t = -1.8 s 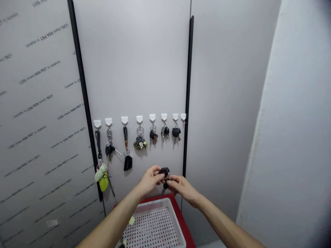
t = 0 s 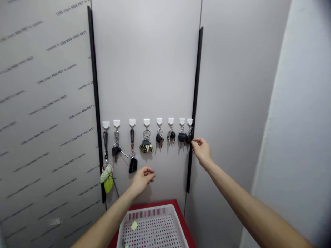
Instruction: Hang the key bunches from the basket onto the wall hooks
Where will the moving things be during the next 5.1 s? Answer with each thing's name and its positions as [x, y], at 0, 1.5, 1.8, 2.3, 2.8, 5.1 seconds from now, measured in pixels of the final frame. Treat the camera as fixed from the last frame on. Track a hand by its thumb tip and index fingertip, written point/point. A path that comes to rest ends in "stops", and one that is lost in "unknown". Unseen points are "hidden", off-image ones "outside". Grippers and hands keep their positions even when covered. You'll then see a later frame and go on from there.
key bunch with neon green tag and black strap: [107, 175] [100, 160] [89, 157] [109, 184] [138, 232] [138, 232]
black car fob with braided strap: [133, 158] [129, 144] [123, 163] [154, 190] [173, 219] [173, 219]
black keys with metal clip: [116, 148] [102, 126] [107, 134] [133, 151] [151, 222] hidden
left hand: [154, 176]/[153, 173] [99, 127]/[100, 126] [106, 133]/[106, 133] [133, 153]/[135, 152] [144, 197]/[149, 193] [177, 138]/[172, 135]
right hand: [191, 142]/[190, 141] [128, 124]/[128, 129] [127, 145]/[129, 150] [146, 177]/[145, 181] [158, 183]/[153, 181] [183, 135]/[185, 131]

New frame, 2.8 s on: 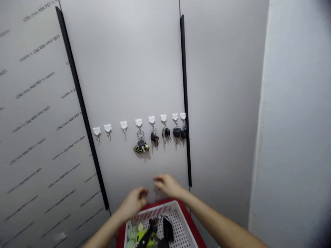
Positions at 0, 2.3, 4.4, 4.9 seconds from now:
oval black fob with key: [185, 133] hidden hidden [180, 215]
left hand: [145, 200]/[149, 195] [171, 134]/[167, 132] unknown
right hand: [157, 183]/[152, 182] [177, 131]/[179, 126] unknown

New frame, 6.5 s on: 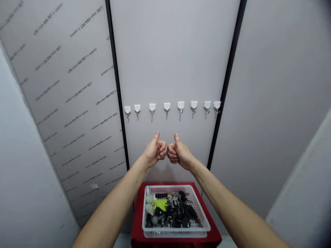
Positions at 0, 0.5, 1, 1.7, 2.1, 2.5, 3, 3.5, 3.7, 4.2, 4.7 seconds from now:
key bunch with neon green tag and black strap: [158, 204] [158, 204] [161, 207] [158, 198] [166, 194] [167, 197] [168, 202] [155, 181] [147, 176] [132, 151] [134, 154]
left hand: [159, 133]/[161, 151] [164, 172]/[163, 183] [164, 214]/[160, 202] [159, 209]/[158, 191] [169, 204]/[164, 189] [169, 207]/[164, 193] [167, 194]/[170, 192] [156, 157]/[158, 156] [146, 149]/[147, 147] [129, 128]/[128, 131] [131, 133]/[131, 133]
right hand: [175, 134]/[176, 153] [173, 169]/[173, 185] [174, 210]/[172, 205] [178, 204]/[177, 203] [175, 191]/[169, 197] [175, 190]/[171, 190] [167, 177]/[168, 173] [150, 146]/[152, 143] [140, 139]/[142, 136] [122, 120]/[126, 118] [125, 124]/[129, 124]

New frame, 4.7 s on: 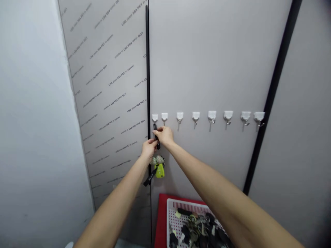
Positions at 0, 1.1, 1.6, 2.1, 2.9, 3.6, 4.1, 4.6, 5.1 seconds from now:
black car fob with braided strap: [185, 212] [185, 212] [185, 212] [185, 212] [187, 217] [188, 202] [166, 152] stops
left hand: [160, 140]/[158, 140] [188, 227]/[192, 221] [186, 216]/[185, 211] [187, 229]/[192, 230] [186, 227]/[189, 220] [186, 175]/[187, 173] [170, 128]/[168, 130] [169, 133]/[167, 135] [192, 221]/[193, 213]
right hand: [153, 131]/[156, 130] [205, 228]/[200, 223] [191, 228]/[184, 218] [200, 216]/[196, 216] [195, 223]/[193, 223] [187, 185]/[186, 182] [168, 136]/[167, 140] [168, 139]/[166, 143] [207, 226]/[202, 219]

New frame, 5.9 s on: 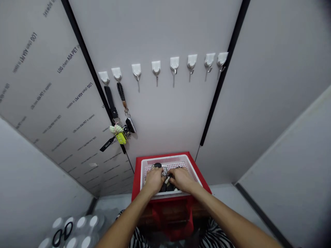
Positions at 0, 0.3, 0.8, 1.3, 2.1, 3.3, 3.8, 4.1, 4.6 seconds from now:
key bunch with olive charm and large rings: [167, 178] [167, 178] [160, 172] [147, 158] [138, 95] [141, 101] stops
bunch of black and silver keys: hidden hidden hidden hidden hidden hidden [162, 175] [161, 178] [156, 161]
left hand: [164, 177]/[164, 172] [162, 174]/[163, 167] [159, 166]/[160, 166] [149, 143]/[150, 145] [133, 81]/[136, 78] [159, 174]/[159, 171] [156, 184]/[157, 178] [155, 180]/[159, 174] [158, 153]/[157, 147]
right hand: [171, 179]/[169, 177] [172, 169]/[170, 172] [165, 161]/[165, 163] [153, 147]/[151, 150] [138, 79]/[137, 82] [171, 172]/[171, 172] [171, 179]/[170, 176] [166, 182]/[163, 177] [161, 154]/[160, 157]

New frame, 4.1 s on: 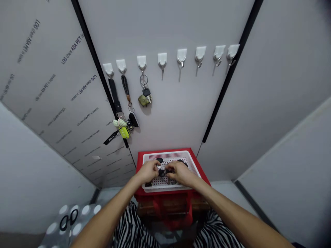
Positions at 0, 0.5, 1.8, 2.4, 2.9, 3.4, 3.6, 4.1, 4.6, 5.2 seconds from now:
bunch of black and silver keys: [163, 172] [159, 155] [163, 83] stops
bunch of black-headed keys: hidden [169, 171] [169, 171] [178, 175] [169, 171] [170, 164] [169, 163] [167, 160] [169, 156] [164, 163]
left hand: [157, 174]/[161, 168] [161, 147]/[161, 141] [158, 101]/[160, 92] [175, 178]/[176, 172] [161, 169]/[165, 167] [168, 169]/[169, 161] [167, 166]/[169, 164] [169, 161]/[170, 161] [170, 161]/[167, 157] [161, 154]/[161, 147]
right hand: [168, 175]/[165, 171] [164, 149]/[163, 151] [172, 85]/[170, 84] [183, 173]/[179, 173] [174, 177]/[174, 175] [173, 158]/[174, 163] [172, 157]/[174, 162] [172, 152]/[172, 157] [174, 150]/[173, 153] [172, 156]/[171, 152]

